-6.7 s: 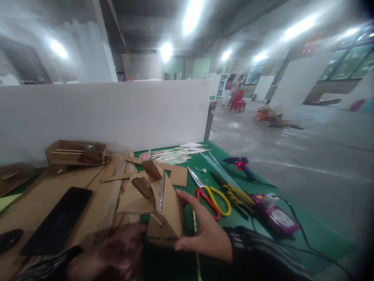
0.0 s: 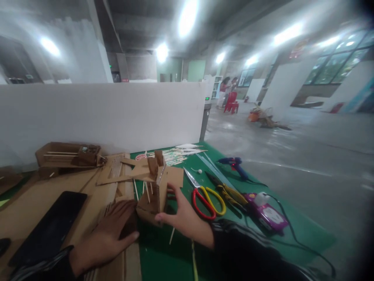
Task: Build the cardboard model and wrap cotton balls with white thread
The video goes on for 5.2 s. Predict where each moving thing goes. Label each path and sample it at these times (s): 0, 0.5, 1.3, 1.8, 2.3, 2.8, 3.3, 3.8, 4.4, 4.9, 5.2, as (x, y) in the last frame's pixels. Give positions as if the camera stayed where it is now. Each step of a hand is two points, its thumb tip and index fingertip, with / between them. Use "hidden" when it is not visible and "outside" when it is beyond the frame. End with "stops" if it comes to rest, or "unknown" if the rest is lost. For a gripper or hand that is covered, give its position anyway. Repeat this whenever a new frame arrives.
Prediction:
cotton ball with long white thread: hidden hidden hidden hidden hidden hidden (152, 236) (173, 228) (172, 229) (159, 240) (177, 230)
cotton ball with short white thread: (200, 171) (200, 171) (200, 171) (196, 169) (187, 202) (153, 238) hidden hidden (153, 253) stops
left hand: (133, 231)/(138, 205) (132, 230)/(141, 207) (131, 227)/(141, 204) (132, 229)/(142, 206) (135, 246)/(141, 236) (147, 234)/(153, 241) (149, 233)/(155, 237) (154, 247)/(161, 249) (154, 257)/(161, 235) (152, 239)/(154, 242) (144, 237)/(148, 243)
right hand: (156, 221)/(165, 185) (178, 146)/(180, 144) (186, 148)/(187, 145) (191, 169)/(193, 165) (178, 205)/(175, 195) (148, 242)/(142, 229) (148, 242)/(144, 232) (170, 224)/(167, 228) (172, 223)/(170, 228) (157, 235)/(158, 242) (171, 227)/(176, 229)

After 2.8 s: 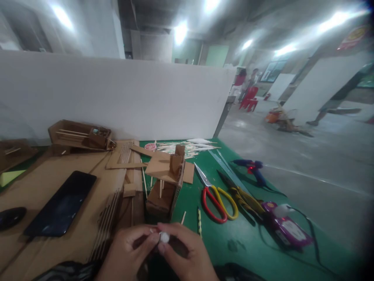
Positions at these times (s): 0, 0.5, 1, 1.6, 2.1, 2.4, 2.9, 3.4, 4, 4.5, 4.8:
cotton ball with long white thread: hidden (166, 238) (190, 234) (189, 234) (175, 246) (195, 237) (224, 236) (227, 234) (224, 239) (223, 244) (223, 244)
cotton ball with short white thread: (164, 237) hidden hidden (164, 253) stops
left hand: (160, 233)/(164, 239) (162, 234)/(167, 235) (164, 246)/(172, 248) (164, 256)/(173, 234) (166, 241)/(167, 243) (157, 237)/(160, 242) (137, 227)/(141, 229) (131, 227)/(134, 229) (145, 245)/(148, 250) (162, 276)/(165, 264) (155, 255)/(160, 246)
right hand: (160, 243)/(155, 228) (162, 243)/(156, 230) (188, 229)/(181, 230) (190, 229)/(185, 231) (174, 241)/(173, 246) (190, 234)/(193, 234) (220, 232)/(216, 238) (225, 235)/(219, 231) (223, 242)/(219, 240) (184, 271)/(174, 255) (166, 258)/(166, 252)

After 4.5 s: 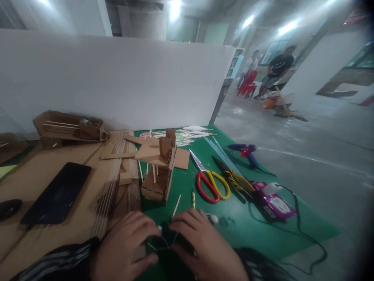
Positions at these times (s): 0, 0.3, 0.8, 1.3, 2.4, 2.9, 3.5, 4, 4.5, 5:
cotton ball with long white thread: (214, 219) (214, 219) (214, 219) (214, 219) (214, 219) (214, 219) (214, 219) (209, 220) (177, 216) (175, 211)
cotton ball with short white thread: (159, 229) (158, 230) (158, 229) (157, 237) hidden (151, 225) (150, 216) hidden hidden hidden
left hand: (157, 249)/(159, 240) (151, 233)/(156, 224) (154, 229)/(156, 231) (146, 236)/(150, 235) (150, 237)/(160, 229) (148, 227)/(158, 220) (149, 218)/(155, 212) (166, 237)/(172, 218) (174, 222)/(171, 234) (170, 221)/(169, 234)
right hand: (178, 244)/(168, 231) (162, 235)/(161, 229) (161, 232)/(158, 228) (157, 244)/(155, 237) (154, 232)/(159, 238) (180, 226)/(177, 235) (233, 237)/(224, 221) (211, 224)/(204, 215) (182, 217)/(172, 211) (178, 214)/(176, 213)

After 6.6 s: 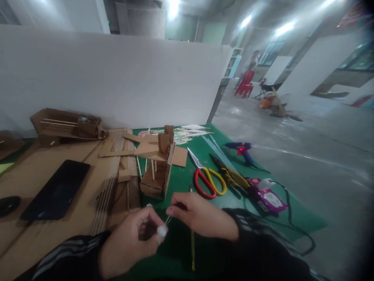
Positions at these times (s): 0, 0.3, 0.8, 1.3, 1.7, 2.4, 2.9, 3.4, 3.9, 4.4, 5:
cotton ball with long white thread: (162, 231) (160, 220) (157, 214) (164, 234) (162, 223) (162, 223) (164, 228) (159, 216) (160, 215) (143, 203) (142, 202)
left hand: (165, 237)/(162, 231) (161, 223)/(158, 223) (159, 215)/(159, 214) (166, 235)/(166, 230) (164, 227)/(158, 219) (163, 220)/(167, 220) (167, 229)/(166, 227) (164, 217)/(164, 214) (161, 216)/(165, 213) (147, 206)/(148, 202) (145, 202)/(147, 202)
right hand: (167, 210)/(177, 216) (162, 204)/(168, 214) (161, 230)/(164, 240) (170, 208)/(172, 216) (167, 206)/(169, 215) (163, 230)/(169, 235) (169, 209)/(171, 217) (166, 222)/(166, 231) (162, 220)/(165, 229) (156, 235)/(153, 226) (160, 223)/(157, 222)

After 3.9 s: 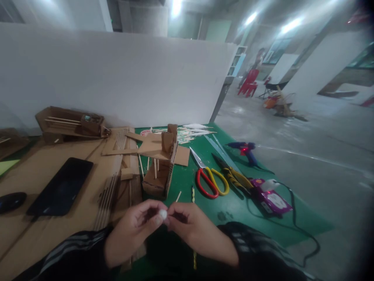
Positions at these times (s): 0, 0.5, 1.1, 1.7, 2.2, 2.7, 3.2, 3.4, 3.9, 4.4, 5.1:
cotton ball with long white thread: (162, 214) (146, 201) (145, 201) (146, 206) (148, 207) (146, 214) (144, 216) (141, 215) (142, 214) (142, 212) (146, 223)
left hand: (163, 215)/(168, 212) (150, 204)/(150, 200) (148, 200)/(149, 201) (149, 205)/(152, 206) (150, 207)/(153, 205) (152, 210)/(154, 216) (151, 213)/(152, 224) (151, 211)/(150, 224) (152, 210)/(153, 221) (153, 209)/(152, 212) (151, 217)/(154, 225)
right hand: (165, 219)/(167, 228) (158, 234)/(155, 225) (163, 222)/(160, 220) (163, 212)/(165, 212) (157, 212)/(158, 217) (161, 215)/(161, 220) (160, 219)/(159, 224) (160, 220)/(158, 219) (155, 214)/(155, 214) (154, 218)/(152, 218) (154, 213)/(156, 215)

